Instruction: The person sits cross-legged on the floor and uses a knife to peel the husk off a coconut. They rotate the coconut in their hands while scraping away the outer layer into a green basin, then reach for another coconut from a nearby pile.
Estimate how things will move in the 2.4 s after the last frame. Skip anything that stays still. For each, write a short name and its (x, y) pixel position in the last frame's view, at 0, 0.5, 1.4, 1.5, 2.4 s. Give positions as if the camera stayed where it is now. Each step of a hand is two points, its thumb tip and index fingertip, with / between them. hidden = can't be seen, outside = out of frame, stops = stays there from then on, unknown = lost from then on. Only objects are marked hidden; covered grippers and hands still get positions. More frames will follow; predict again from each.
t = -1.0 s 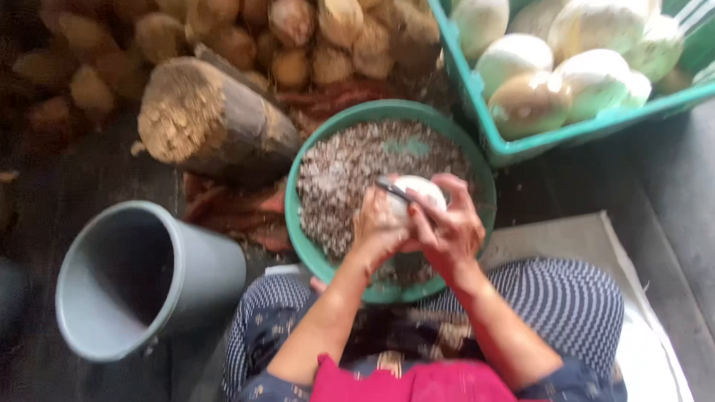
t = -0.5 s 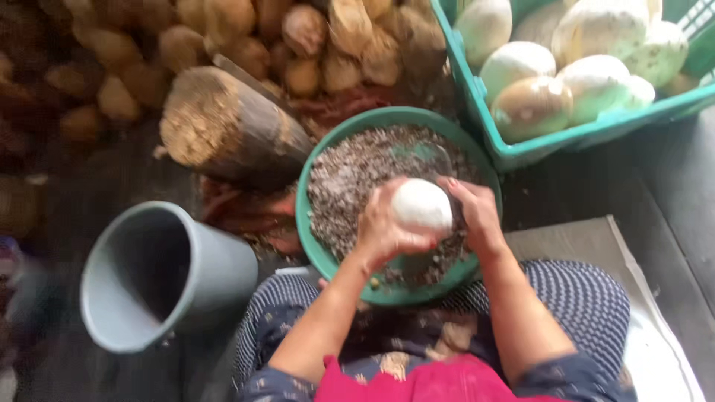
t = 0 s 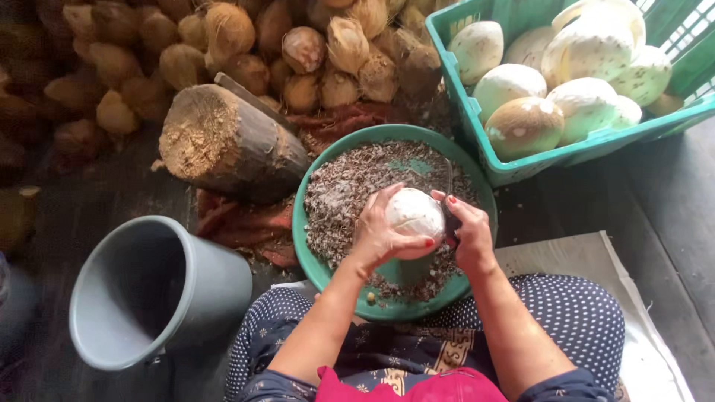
curved knife: (449, 197) (455, 198) (431, 188) (438, 197) (436, 199)
left hand: (431, 250)/(398, 185) (430, 255)/(388, 194) (439, 250)/(408, 196) (436, 253)/(412, 199) (431, 251)/(411, 189)
right hand: (447, 196)/(438, 191) (450, 201)/(441, 194) (431, 200)/(432, 194) (435, 200)/(430, 197) (435, 196)/(425, 191)

